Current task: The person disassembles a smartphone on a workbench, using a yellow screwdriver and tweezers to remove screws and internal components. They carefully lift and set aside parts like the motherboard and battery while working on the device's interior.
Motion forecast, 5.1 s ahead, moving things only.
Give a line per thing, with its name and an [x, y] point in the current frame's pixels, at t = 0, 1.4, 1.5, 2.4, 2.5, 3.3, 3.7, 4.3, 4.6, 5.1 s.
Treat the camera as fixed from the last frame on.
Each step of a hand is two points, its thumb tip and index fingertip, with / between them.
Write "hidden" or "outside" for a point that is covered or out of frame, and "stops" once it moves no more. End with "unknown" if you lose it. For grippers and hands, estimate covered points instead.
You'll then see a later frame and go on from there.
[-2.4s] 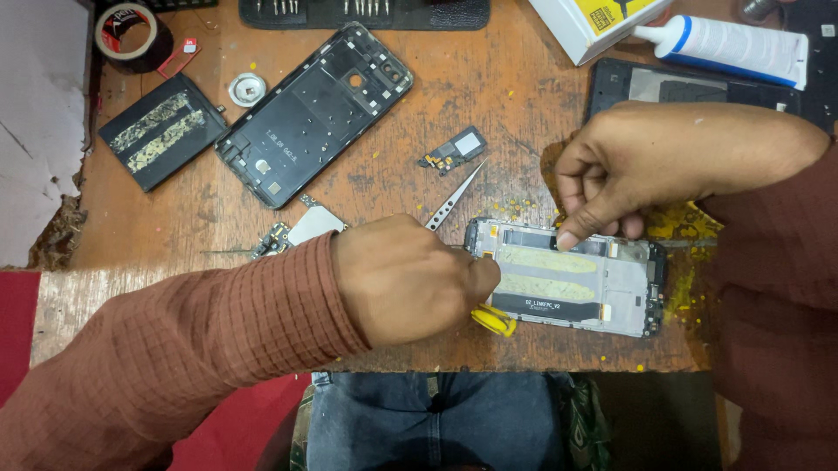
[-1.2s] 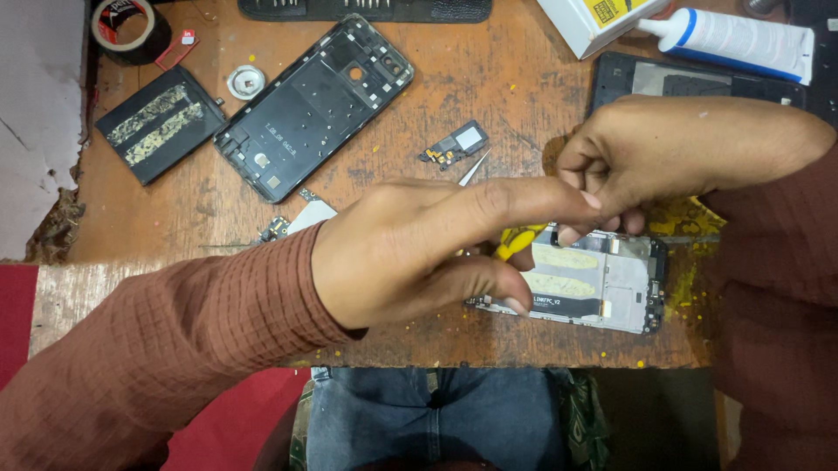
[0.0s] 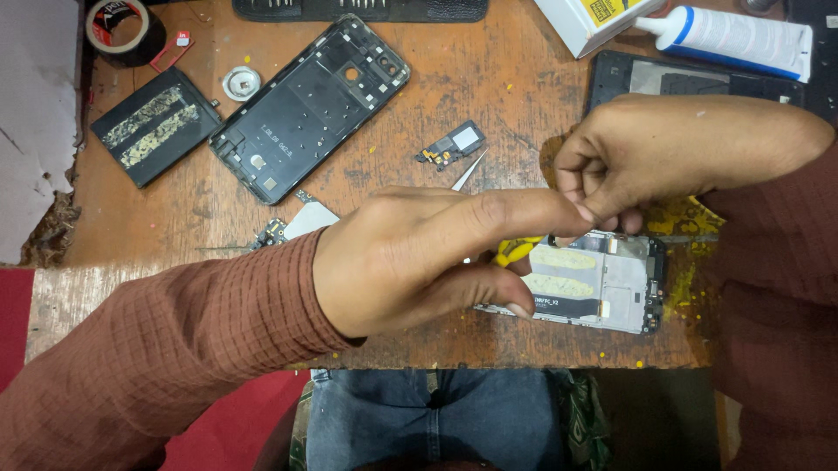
yellow screwdriver: [512, 253] [513, 289] [502, 301] [495, 306] [488, 309] [487, 302] [421, 154] [353, 88] [365, 96] [442, 146]
left hand: [527, 312]/[566, 219] [508, 325]/[488, 273] [518, 326]/[477, 277] [455, 303]/[476, 293] [443, 306]/[463, 294] [442, 308]/[464, 288] [418, 169]/[383, 142] [294, 95]/[283, 98] [356, 118]/[309, 91] [472, 181]/[452, 120]
right hand: [575, 233]/[590, 220] [570, 237]/[591, 218] [566, 240]/[590, 218] [565, 239]/[587, 219] [567, 236]/[589, 219] [564, 241]/[590, 220] stops

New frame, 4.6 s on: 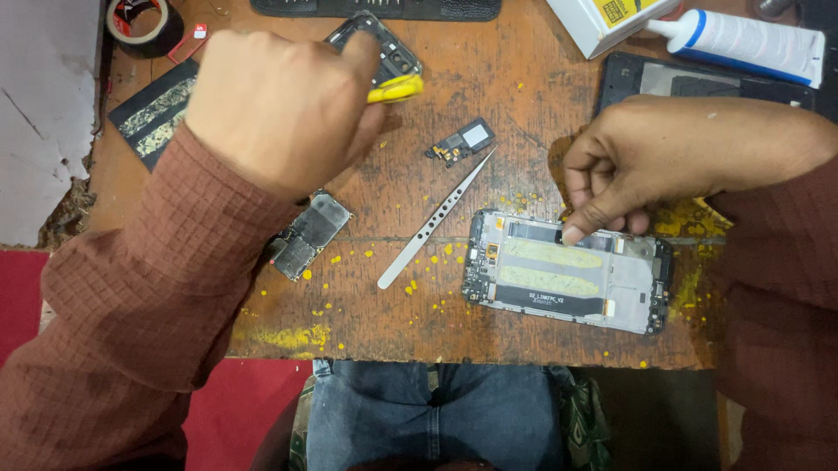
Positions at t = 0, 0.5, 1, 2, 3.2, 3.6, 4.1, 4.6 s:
yellow screwdriver: [386, 92] [460, 139] [456, 149] [449, 170] stops
opened smartphone frame: [567, 272] [568, 273] [568, 273] [557, 266] [540, 284] [542, 284] [543, 282] [551, 277]
left hand: [377, 111]/[335, 84] [488, 173]/[470, 114] [463, 216]/[489, 141] [496, 259]/[453, 221] [493, 274]/[461, 224] [496, 273]/[460, 220] [498, 269]/[468, 224] [471, 227]/[421, 185]
right hand: [574, 237]/[600, 219] [572, 241]/[598, 219] [578, 237]/[606, 225] [590, 232]/[600, 254] [556, 253]/[598, 283] [555, 243]/[594, 278] [560, 249]/[606, 278] [573, 237]/[597, 225]

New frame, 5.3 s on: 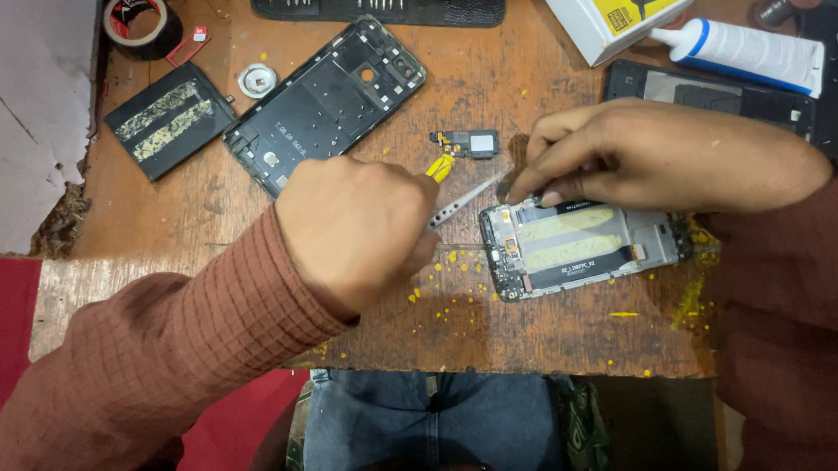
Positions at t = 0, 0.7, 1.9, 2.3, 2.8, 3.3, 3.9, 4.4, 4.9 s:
opened smartphone frame: [585, 242] [544, 249] [559, 239] [560, 237] [561, 237] [561, 234] [558, 234] stops
metal tweezers: [452, 208] [465, 118] [415, 320] [415, 315] [428, 318] [378, 373] [372, 369] [374, 369] [340, 330]
small narrow circuit board: [499, 264] [499, 264] [499, 264] [499, 264] [499, 264] [510, 256] [508, 256] [510, 254] [493, 194]
left hand: [409, 237]/[389, 228] [431, 172]/[491, 83] [429, 334]/[452, 311] [437, 334]/[441, 312] [453, 332]/[455, 310] [467, 334]/[488, 301] [474, 342]/[487, 304] [475, 341]/[491, 304] [451, 260]/[483, 229]
right hand: [561, 203]/[510, 199] [532, 312]/[478, 172] [538, 309]/[501, 200] [550, 290]/[498, 195] [552, 300]/[497, 206] [552, 295]/[492, 207] [551, 297]/[490, 210] [553, 296]/[485, 209] [543, 295]/[496, 198]

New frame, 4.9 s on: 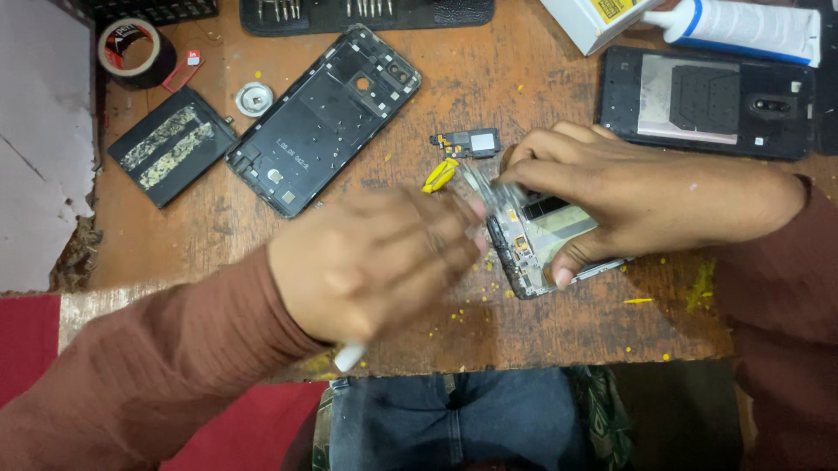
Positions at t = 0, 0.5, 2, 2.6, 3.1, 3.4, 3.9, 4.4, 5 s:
opened smartphone frame: [563, 233] [566, 235] [581, 231] [591, 232] [595, 235] [595, 235] [585, 231] stops
metal tweezers: [354, 351] [309, 195] [429, 234] [450, 276] [450, 277] [439, 287] [430, 292] [444, 326] [448, 325]
small narrow circuit board: [498, 196] [364, 50] hidden hidden hidden hidden hidden [353, 192] [353, 192]
left hand: [460, 265]/[490, 232] [355, 140]/[368, 96] [473, 226]/[489, 192] [507, 235]/[501, 229] [488, 261]/[479, 245] [473, 247]/[461, 247] [461, 250]/[454, 253] [470, 318]/[467, 304] [487, 318]/[486, 307]
right hand: [555, 291]/[501, 196] [554, 301]/[491, 207] [578, 269]/[519, 203] [562, 260]/[525, 189] [589, 163]/[572, 143] [610, 170]/[597, 141] [630, 217]/[617, 188] stops

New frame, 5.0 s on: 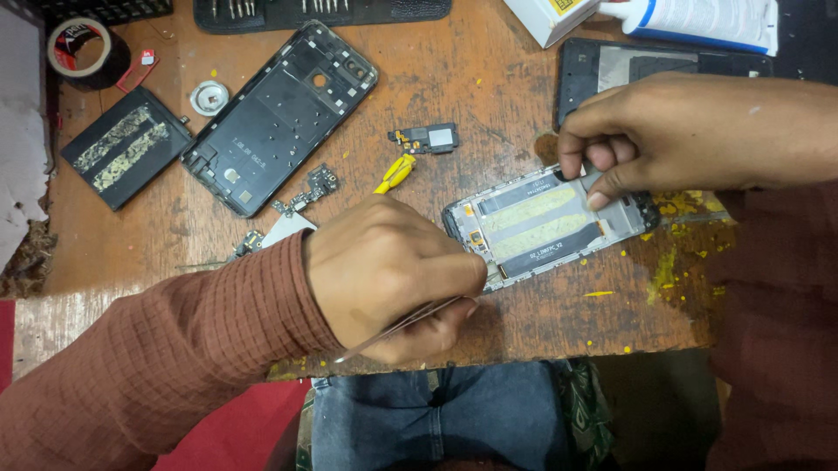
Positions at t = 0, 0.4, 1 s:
metal tweezers: [412, 319] [403, 300] [408, 289]
left hand: [451, 310]/[448, 299] [444, 281]/[440, 283] [440, 253]/[432, 259]
right hand: [594, 212]/[582, 181] [597, 210]/[589, 180] [595, 194]/[606, 170]

